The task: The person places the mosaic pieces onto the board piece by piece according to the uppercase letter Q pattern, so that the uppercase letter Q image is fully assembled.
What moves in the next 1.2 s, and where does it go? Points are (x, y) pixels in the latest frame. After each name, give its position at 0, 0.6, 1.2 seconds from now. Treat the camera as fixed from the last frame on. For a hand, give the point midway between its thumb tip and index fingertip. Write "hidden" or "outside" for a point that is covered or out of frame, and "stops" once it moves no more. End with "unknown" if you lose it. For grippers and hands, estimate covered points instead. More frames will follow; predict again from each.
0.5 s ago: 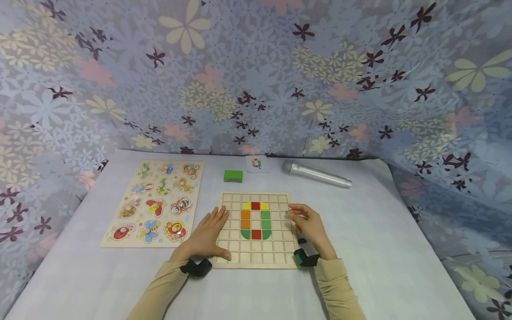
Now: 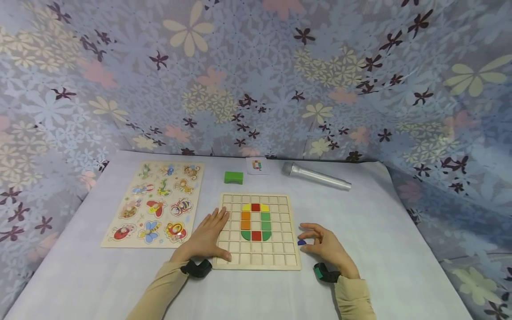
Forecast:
small blue mosaic piece: (302, 243) (307, 223) (300, 218)
right hand: (306, 235) (310, 217) (304, 215)

